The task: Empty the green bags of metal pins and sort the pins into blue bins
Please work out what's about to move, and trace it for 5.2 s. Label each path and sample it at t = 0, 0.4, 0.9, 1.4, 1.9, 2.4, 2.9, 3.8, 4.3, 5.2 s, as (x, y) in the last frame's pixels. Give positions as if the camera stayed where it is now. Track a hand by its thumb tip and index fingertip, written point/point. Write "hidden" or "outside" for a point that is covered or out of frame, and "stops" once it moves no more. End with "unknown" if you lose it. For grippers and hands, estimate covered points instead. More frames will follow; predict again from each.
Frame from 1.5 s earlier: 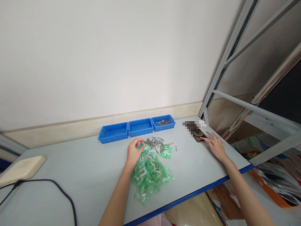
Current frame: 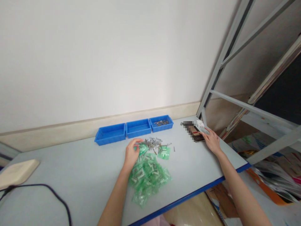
left hand: (137, 149)/(143, 141) (138, 147)/(143, 142) (138, 148)/(144, 144) (139, 147)/(144, 144) (136, 149)/(144, 145) (137, 148)/(144, 144) (142, 146)/(145, 146) (139, 146)/(144, 146) (144, 145)/(146, 151) (143, 143)/(143, 148)
right hand: (202, 134)/(199, 132) (199, 132)/(196, 130) (197, 135)/(194, 133) (208, 138)/(203, 139) (203, 137)/(201, 133) (200, 133)/(198, 130) (195, 129)/(193, 127) (162, 147)/(163, 148) (149, 145)/(149, 147) (150, 142)/(149, 149)

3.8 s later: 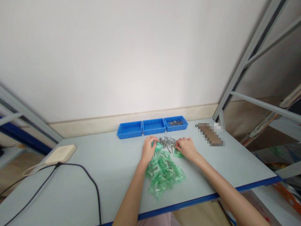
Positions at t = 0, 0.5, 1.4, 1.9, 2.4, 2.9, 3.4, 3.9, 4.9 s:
small metal pin: hidden (161, 143) (162, 142) (162, 141) (162, 141) (162, 141) (162, 141) (171, 122) hidden
right hand: (176, 146)/(177, 147) (164, 143)/(164, 145) (165, 139)/(164, 146) (165, 140)/(164, 145) (164, 140)/(164, 145) (164, 140)/(163, 145) (164, 140)/(164, 146) (172, 119)/(173, 126) (167, 141)/(166, 142)

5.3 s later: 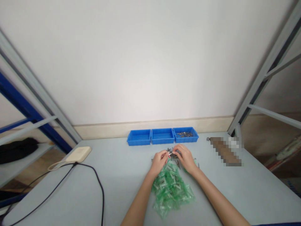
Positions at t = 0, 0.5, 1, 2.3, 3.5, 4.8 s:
left hand: (170, 153)/(170, 159) (168, 152)/(168, 160) (169, 153)/(168, 159) (167, 151)/(166, 157) (167, 151)/(165, 157) (169, 151)/(167, 147)
right hand: (173, 152)/(173, 154) (173, 153)/(174, 154) (174, 151)/(175, 157) (172, 152)/(172, 156) (172, 153)/(172, 156) (223, 159)/(233, 148)

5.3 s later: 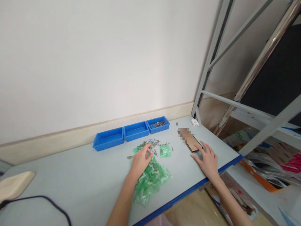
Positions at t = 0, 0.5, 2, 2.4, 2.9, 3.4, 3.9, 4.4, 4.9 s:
left hand: (151, 153)/(152, 147) (155, 157)/(158, 152) (148, 146)/(149, 151) (149, 147)/(150, 152) (148, 146)/(147, 155) (146, 146)/(145, 154) (148, 146)/(148, 153) (149, 147)/(146, 156) (148, 148)/(146, 157)
right hand: (193, 153)/(195, 145) (188, 150)/(186, 147) (153, 145)/(154, 148) (151, 148)/(152, 153) (153, 143)/(155, 151) (151, 148)/(151, 153) (152, 144)/(152, 151) (152, 146)/(157, 154) (152, 147)/(158, 155)

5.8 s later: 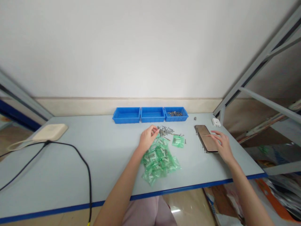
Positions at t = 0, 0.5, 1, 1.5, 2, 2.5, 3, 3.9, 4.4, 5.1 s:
right hand: (211, 137)/(206, 136) (218, 147)/(211, 146) (218, 145)/(211, 143) (214, 142)/(208, 139) (212, 141)/(206, 139) (221, 140)/(216, 136) (176, 131)/(173, 131) (168, 132)/(168, 134) (165, 131)/(165, 136) (165, 131)/(165, 134)

